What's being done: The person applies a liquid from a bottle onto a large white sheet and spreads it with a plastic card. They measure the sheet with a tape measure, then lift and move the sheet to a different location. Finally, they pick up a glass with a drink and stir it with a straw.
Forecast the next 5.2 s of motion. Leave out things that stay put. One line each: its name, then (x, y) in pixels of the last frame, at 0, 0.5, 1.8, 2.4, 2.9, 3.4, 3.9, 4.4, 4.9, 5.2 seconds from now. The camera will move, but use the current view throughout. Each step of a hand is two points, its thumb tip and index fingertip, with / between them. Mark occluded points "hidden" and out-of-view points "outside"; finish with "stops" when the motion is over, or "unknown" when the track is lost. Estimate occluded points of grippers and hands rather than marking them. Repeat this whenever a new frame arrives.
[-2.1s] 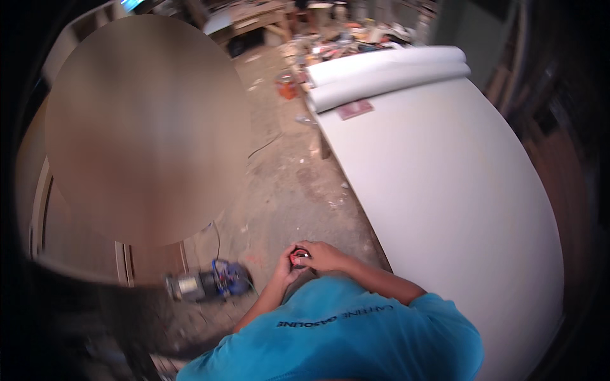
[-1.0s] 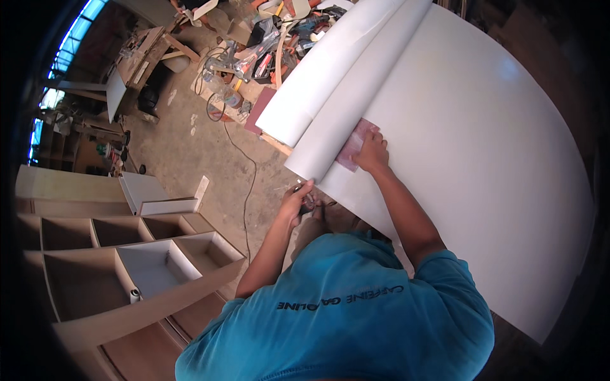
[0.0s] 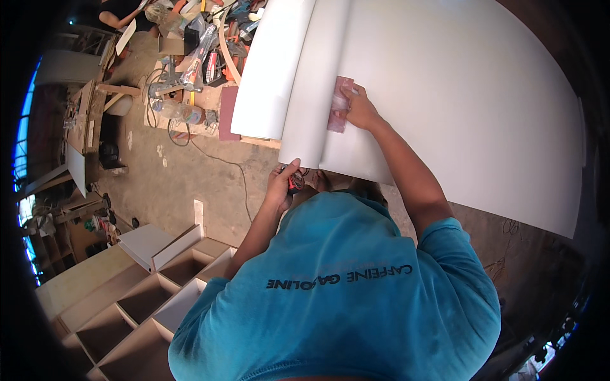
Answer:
red and black tape measure: (295, 182) (292, 187) hidden (219, 97) stops
large white sheet with rolled end: (448, 105) (454, 103) (468, 84) stops
large plastic bottle of yellow glue: hidden hidden hidden hidden (86, 98) (86, 98) (142, 46) (87, 82) (171, 142) (424, 58)
cream plastic spreader card: (126, 36) (126, 36) (126, 36) (126, 36) (126, 36) (126, 36) (137, 33) (51, 80) (201, 56) (524, 60)
left hand: (296, 161)/(297, 165) (292, 163)/(295, 168) (237, 88)/(221, 82) (194, 125)/(169, 136) (202, 98)/(178, 104) (151, 95)/(138, 101) (169, 39)/(159, 44) (90, 73)/(93, 67) (271, 137)/(249, 96) (320, 104)/(299, 61)
right hand: (339, 114)/(346, 87) (343, 103)/(358, 86) (328, 202)/(329, 198) (315, 199)/(315, 196) (251, 193)/(256, 183) (260, 185)/(265, 176) (274, 213)/(280, 208) (297, 181)/(300, 172) (278, 117)/(264, 62) (526, 85)/(522, 77)

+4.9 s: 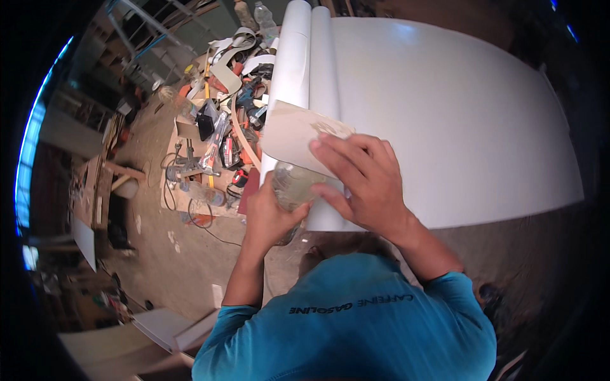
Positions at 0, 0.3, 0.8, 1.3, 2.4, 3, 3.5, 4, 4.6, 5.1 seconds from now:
large plastic bottle of yellow glue: (291, 195) (428, 131) (384, 52) (384, 44) (379, 39) (382, 37) (333, 131) (352, 247) (375, 198) (371, 210)
cream plastic spreader card: (303, 138) (483, 87) (450, 130) (445, 110) (408, 71) (370, 48) (359, 77) (354, 74) (357, 94) (361, 118)
left hand: (308, 206)/(284, 174) (342, 173)/(317, 141) (318, 91)/(315, 76) (323, 84)/(315, 71) (321, 90)/(310, 78) (339, 80)/(331, 76) (337, 190)/(308, 172) (366, 270)/(350, 253) (382, 226)/(361, 194) (382, 227)/(364, 196)
right hand: (326, 184)/(319, 143) (489, 104)/(484, 99) (448, 146)/(440, 140) (443, 130)/(435, 127) (405, 84)/(399, 87) (372, 59)/(367, 57) (371, 81)/(364, 81) (367, 76)/(358, 75) (371, 92)/(363, 93) (376, 115)/(369, 113)

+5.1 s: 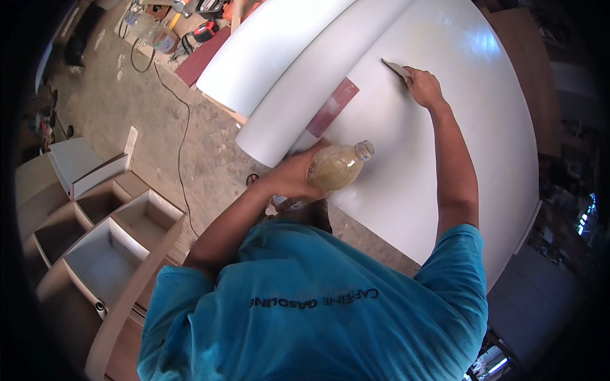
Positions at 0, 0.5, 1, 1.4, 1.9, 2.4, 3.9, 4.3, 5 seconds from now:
large plastic bottle of yellow glue: (326, 172) (281, 215) (259, 225) (252, 229) (223, 208) (251, 174) (219, 201) (210, 204) (211, 199)
cream plastic spreader card: (396, 69) (383, 94) (371, 111) (359, 122) (331, 151) (312, 165) (306, 243) (254, 258) (241, 241)
left hand: (322, 197)/(329, 145) (267, 238)/(284, 189) (250, 249)/(261, 195) (242, 252)/(254, 200) (223, 232)/(222, 182) (252, 185)/(253, 143) (220, 220)/(228, 174) (215, 228)/(216, 176) (217, 223)/(210, 168)
right hand: (410, 79)/(404, 71) (398, 104)/(392, 94) (381, 122)/(380, 108) (372, 133)/(369, 119) (344, 168)/(339, 152) (322, 181)/(321, 168) (301, 260)/(310, 237) (256, 274)/(253, 250) (281, 267)/(239, 251)

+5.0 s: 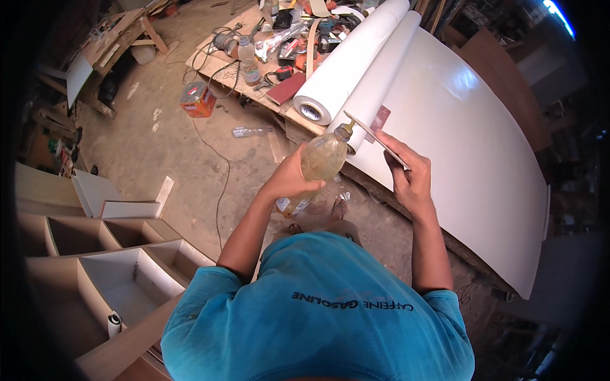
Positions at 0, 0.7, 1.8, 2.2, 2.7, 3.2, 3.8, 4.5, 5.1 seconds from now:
large plastic bottle of yellow glue: (317, 165) (327, 158) (325, 162) (304, 170) (284, 180) (286, 148) (269, 89) (239, 81) (275, 16)
cream plastic spreader card: (376, 139) (384, 150) (388, 186) (388, 194) (400, 185) (350, 180) (356, 177) (239, 39) outside
left hand: (322, 183)/(316, 143) (329, 177)/(318, 140) (331, 172)/(330, 151) (310, 181)/(310, 160) (288, 190)/(289, 168) (291, 165)/(291, 141) (268, 108)/(275, 81) (248, 92)/(253, 62) (286, 16)/(283, 1)
right hand: (397, 165)/(379, 137) (406, 172)/(392, 148) (401, 195)/(388, 182) (399, 202)/(387, 191) (407, 200)/(406, 184) (352, 195)/(355, 181) (354, 184)/(358, 177) (259, 55)/(236, 30) (299, 170)/(306, 164)

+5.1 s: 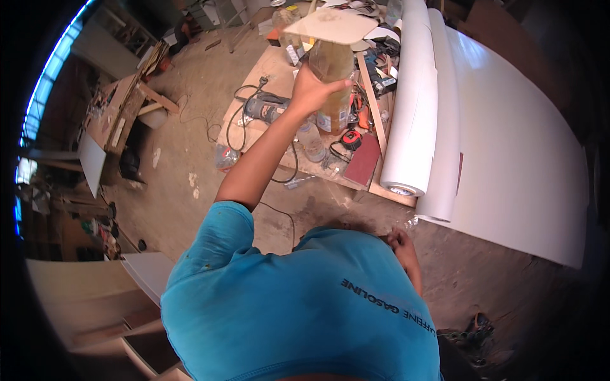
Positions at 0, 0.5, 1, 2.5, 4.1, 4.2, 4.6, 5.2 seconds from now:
large plastic bottle of yellow glue: (332, 84) (330, 99) (337, 122) (315, 107) hidden hidden hidden hidden
cream plastic spreader card: (331, 27) (337, 62) (343, 87) (386, 75) (537, 199) stops
left hand: (349, 84)/(331, 58) (330, 111)/(326, 79) (327, 127)/(331, 110) (288, 114)/(296, 100) (480, 274)/(481, 270) (472, 274)/(473, 271) (501, 282)/(500, 276) (395, 233)/(383, 230)
right hand: (390, 239)/(393, 229) (402, 263)/(402, 259) (400, 266)/(400, 262) (419, 273)/(418, 269) (461, 313)/(460, 315) (466, 311)/(465, 314) (483, 319)/(480, 320) (539, 272)/(533, 267)

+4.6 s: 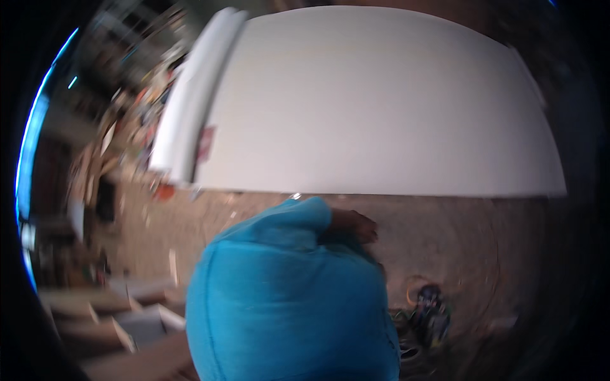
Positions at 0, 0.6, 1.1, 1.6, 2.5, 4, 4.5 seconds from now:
large white sheet with rolled end: (367, 105) (367, 105) (370, 116) (363, 113) (360, 110) (461, 94) (461, 94)
left hand: (368, 243)/(373, 235) (191, 202)/(199, 204) (163, 196)/(172, 189) (162, 198)/(170, 190) (162, 193)/(170, 185) (459, 230)/(459, 223) (526, 235)/(522, 231)
right hand: (384, 294)/(379, 296) (467, 219)/(454, 215) (444, 200)/(440, 198) (444, 200)/(440, 202) (444, 192)/(444, 198) (456, 280)/(461, 278) (506, 263)/(502, 265)

